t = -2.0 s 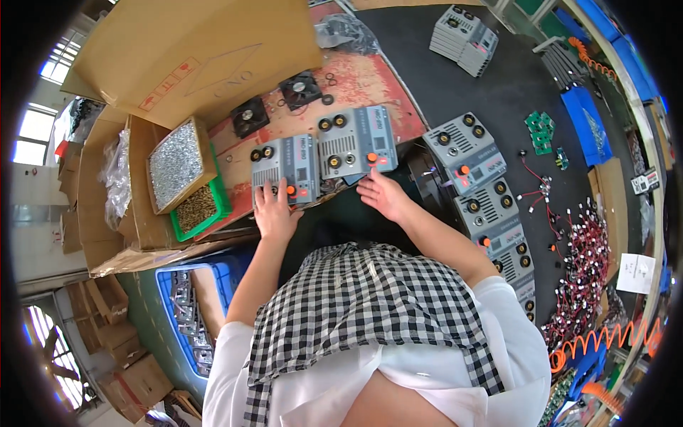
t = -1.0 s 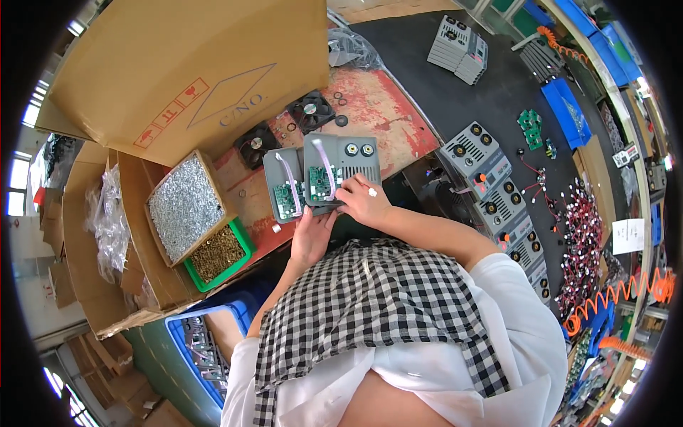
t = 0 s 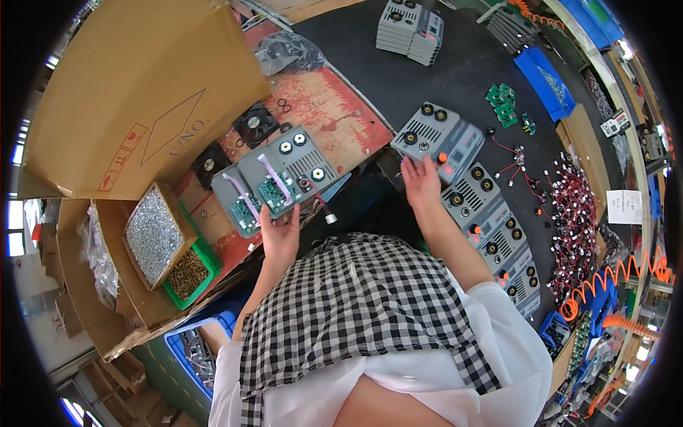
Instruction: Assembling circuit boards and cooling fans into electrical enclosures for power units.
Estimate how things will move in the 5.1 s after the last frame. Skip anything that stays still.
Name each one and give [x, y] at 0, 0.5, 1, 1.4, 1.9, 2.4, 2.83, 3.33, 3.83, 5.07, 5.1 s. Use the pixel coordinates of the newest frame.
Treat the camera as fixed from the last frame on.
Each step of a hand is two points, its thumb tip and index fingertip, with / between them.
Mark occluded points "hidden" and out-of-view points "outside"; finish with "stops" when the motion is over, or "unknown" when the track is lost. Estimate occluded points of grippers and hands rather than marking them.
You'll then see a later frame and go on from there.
grey enclosure panel with board and cables: [239, 199] [237, 199] [236, 191] [243, 188] [242, 186] [243, 190] [242, 190] [240, 188] [243, 189] [247, 181] [250, 182]
grey enclosure panel with board and cables: [287, 171] [272, 177] [272, 174] [280, 169] [279, 167] [281, 170] [278, 171] [274, 170] [279, 170] [285, 165] [286, 167]
grey enclosure panel with board and cables: [438, 141] [317, 148] [317, 148] [326, 142] [328, 139] [328, 140] [315, 147] [312, 147] [318, 145] [327, 144] [326, 144]
grey enclosure panel with board and cables: [476, 201] [476, 201] [476, 201] [476, 201] [472, 199] [398, 127] [352, 115] [353, 115] [353, 115] [359, 124] [359, 122]
grey enclosure panel with board and cables: [506, 247] [506, 247] [506, 247] [506, 247] [506, 247] [506, 247] [506, 247] [505, 248] [483, 139] [404, 102] [404, 100]
left hand: [263, 207]/[272, 201] [262, 206]/[270, 200] [264, 200]/[272, 194] [273, 197]/[282, 193] [271, 197]/[282, 192] [272, 199]/[281, 194] [276, 200]/[281, 196] [263, 196]/[275, 191] [271, 197]/[280, 192] [268, 193]/[279, 192] [273, 194]/[285, 191]
right hand: [427, 154]/[420, 152] [337, 182]/[337, 168] [340, 181]/[339, 162] [341, 180]/[345, 160] [456, 213]/[442, 207] [410, 159]/[413, 146] [376, 154]/[372, 127] [495, 268]/[479, 261] [469, 177]/[481, 170] [514, 300]/[509, 296] [517, 300]/[513, 296]

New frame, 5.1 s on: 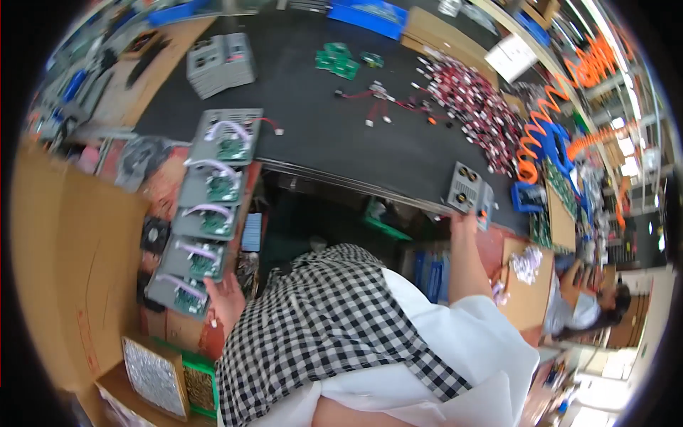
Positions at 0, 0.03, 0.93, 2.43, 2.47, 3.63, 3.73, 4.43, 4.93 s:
grey enclosure panel with board and cables: [178, 290] [180, 289] [178, 297] [186, 292] [186, 292] [183, 297] [184, 295] [186, 292] [189, 299]
grey enclosure panel with board and cables: [194, 255] [195, 256] [192, 267] [191, 263] [191, 263] [189, 266] [190, 266] [195, 261] [198, 271]
grey enclosure panel with board and cables: [207, 215] [206, 216] [205, 232] [202, 232] [202, 233] [210, 218] [211, 216] [213, 213] [221, 225]
grey enclosure panel with board and cables: [215, 180] [213, 180] [205, 194] [197, 195] [197, 195] [184, 189] [186, 192] [179, 195] [201, 195]
grey enclosure panel with board and cables: [227, 137] [225, 136] [195, 151] [161, 149] [161, 149] [162, 161] [165, 161] [158, 157] [178, 158]
grey enclosure panel with board and cables: [471, 194] [470, 191] [213, 110] [208, 120] [208, 119] [208, 124] [210, 125] [208, 124] [219, 118]
left hand: [198, 287]/[208, 278] [202, 284]/[211, 275] [216, 289]/[214, 279] [216, 259]/[215, 260] [216, 258]/[215, 260] [216, 246]/[214, 260] [219, 248]/[216, 261] [224, 242]/[216, 261] [228, 260]/[222, 277]
right hand: [470, 201]/[462, 201] [471, 199]/[465, 198] [264, 115]/[259, 112] [233, 123]/[228, 141] [231, 123]/[227, 141] [225, 134]/[217, 146] [229, 137]/[219, 146] [212, 130]/[204, 146] [238, 130]/[228, 143]

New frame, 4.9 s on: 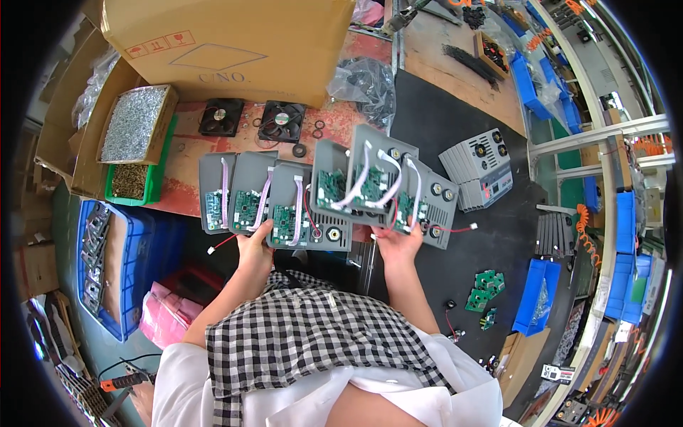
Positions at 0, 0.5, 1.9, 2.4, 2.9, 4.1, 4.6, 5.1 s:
grey enclosure panel with board and cables: [221, 192] [203, 196] [118, 321] stops
grey enclosure panel with board and cables: [255, 191] [240, 195] [120, 305] [127, 308] stops
grey enclosure panel with board and cables: [307, 209] [286, 209] [132, 287] [126, 286] [134, 289] stops
grey enclosure panel with board and cables: [339, 181] [332, 213] [123, 274] [125, 272] [125, 272] [125, 272] [125, 272] [119, 275]
grey enclosure panel with board and cables: [380, 169] [388, 198] [130, 249] [139, 249] [121, 254] [120, 253] [130, 250] [133, 254]
grey enclosure panel with board and cables: [425, 203] [446, 217] [117, 222] [123, 218] [100, 234] [100, 234] [100, 234] [124, 223]
left hand: [270, 223]/[253, 210] [252, 230]/[240, 216] [124, 303]/[126, 311] [125, 282]/[119, 288] [127, 270]/[125, 276] [121, 281]/[122, 285] [121, 280]/[121, 283] [129, 266]/[120, 268]
right hand: [411, 217]/[397, 204] [431, 250]/[420, 232] [126, 229]/[125, 235] [134, 226]/[135, 231] [115, 267]/[110, 263] [118, 267]/[108, 269] [125, 262]/[118, 272] [137, 234]/[137, 218]

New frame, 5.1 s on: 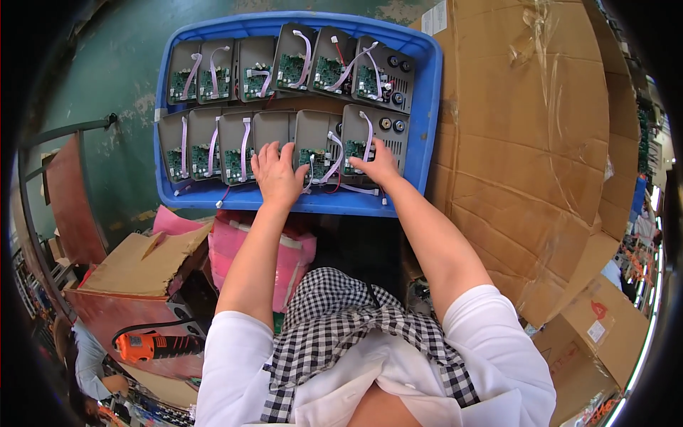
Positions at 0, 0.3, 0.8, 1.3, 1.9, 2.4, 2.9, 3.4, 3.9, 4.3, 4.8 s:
grey enclosure panel with board and cables: [274, 142] [275, 143] [290, 156] hidden hidden hidden hidden hidden hidden hidden hidden
grey enclosure panel with board and cables: [375, 141] [377, 151] [399, 170] hidden hidden hidden hidden hidden hidden hidden hidden
grey enclosure front panel: hidden hidden hidden outside outside [498, 421] outside outside outside outside outside
left hand: [304, 168]/[292, 146] [305, 170]/[294, 155] [306, 179]/[303, 154] [447, 309]/[450, 310] [493, 394]/[500, 393] [498, 389]/[504, 387] [474, 424]/[480, 425] outside outside outside outside/[327, 426]
right hand: [355, 160]/[373, 142] [361, 164]/[372, 148] [389, 239]/[395, 223] [428, 351]/[432, 344] [408, 422]/[405, 420] [423, 422]/[412, 421] outside outside outside outside outside

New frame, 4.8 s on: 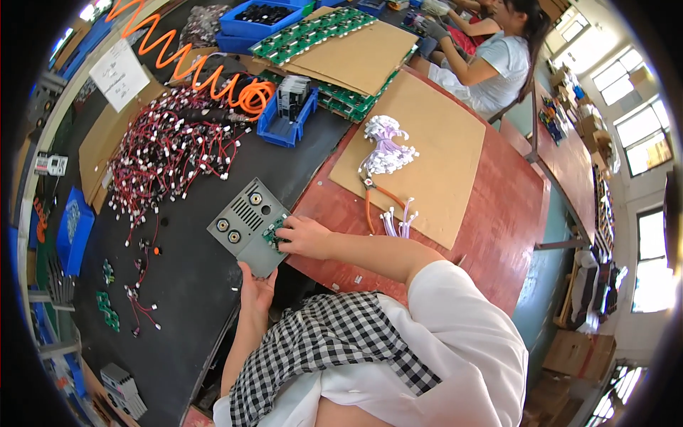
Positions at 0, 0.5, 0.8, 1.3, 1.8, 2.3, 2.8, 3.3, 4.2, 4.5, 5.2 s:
grey enclosure front panel: [254, 226] [263, 226] [270, 231] [272, 225] [257, 218] stops
sheet of green circuit boards: [289, 43] [289, 43] [289, 43] [289, 43] [289, 43] [288, 41] [273, 76] [281, 213] [331, 282] [334, 254] [314, 46]
strip of green circuit boards: hidden hidden hidden hidden hidden hidden hidden hidden [274, 282] [268, 283] [237, 315]
left hand: [241, 262]/[259, 254] [232, 260]/[246, 258] [233, 261]/[246, 258] [231, 252]/[249, 248] [230, 281]/[251, 282] [218, 313]/[238, 308] [194, 223]/[203, 215] [229, 215]/[235, 209] [268, 266]/[267, 271] [239, 260]/[245, 258] [202, 306]/[216, 299]
right hand: [294, 249]/[288, 246] [282, 253]/[272, 247] [282, 256]/[269, 250] [279, 249]/[268, 247] [283, 112]/[292, 94] [269, 68]/[287, 50] [272, 140]/[276, 103] [304, 235]/[298, 184] [287, 276]/[286, 258] [289, 239]/[291, 224] [339, 40]/[343, 46]

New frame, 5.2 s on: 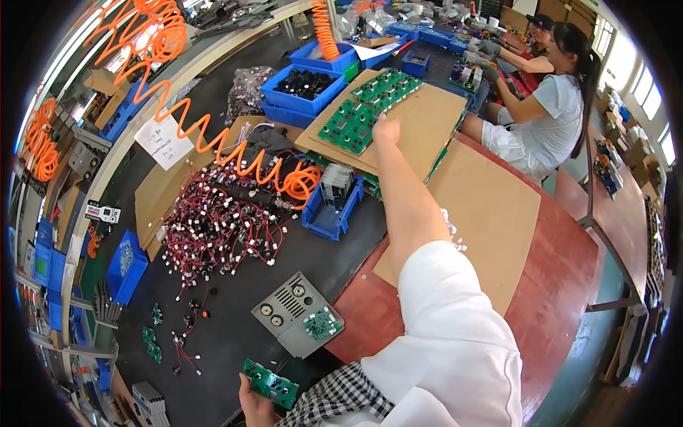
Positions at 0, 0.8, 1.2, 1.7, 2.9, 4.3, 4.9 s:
strip of green circuit boards: [270, 384] [285, 372] [270, 384] [245, 376] [249, 358] stops
orange-handled cutting pliers: [413, 303] [413, 303] [407, 299] [407, 287] [258, 390] [230, 378] [235, 374]
left hand: [239, 373]/[252, 369] [253, 350]/[275, 347] [237, 366]/[269, 366] [207, 366]/[237, 357] [248, 359]/[237, 349] stops
right hand: [378, 116]/[384, 122] [356, 348]/[359, 333] [399, 302]/[421, 283] [412, 289]/[417, 275] [285, 387]/[276, 371] [257, 371]/[251, 358] [257, 372]/[256, 357]

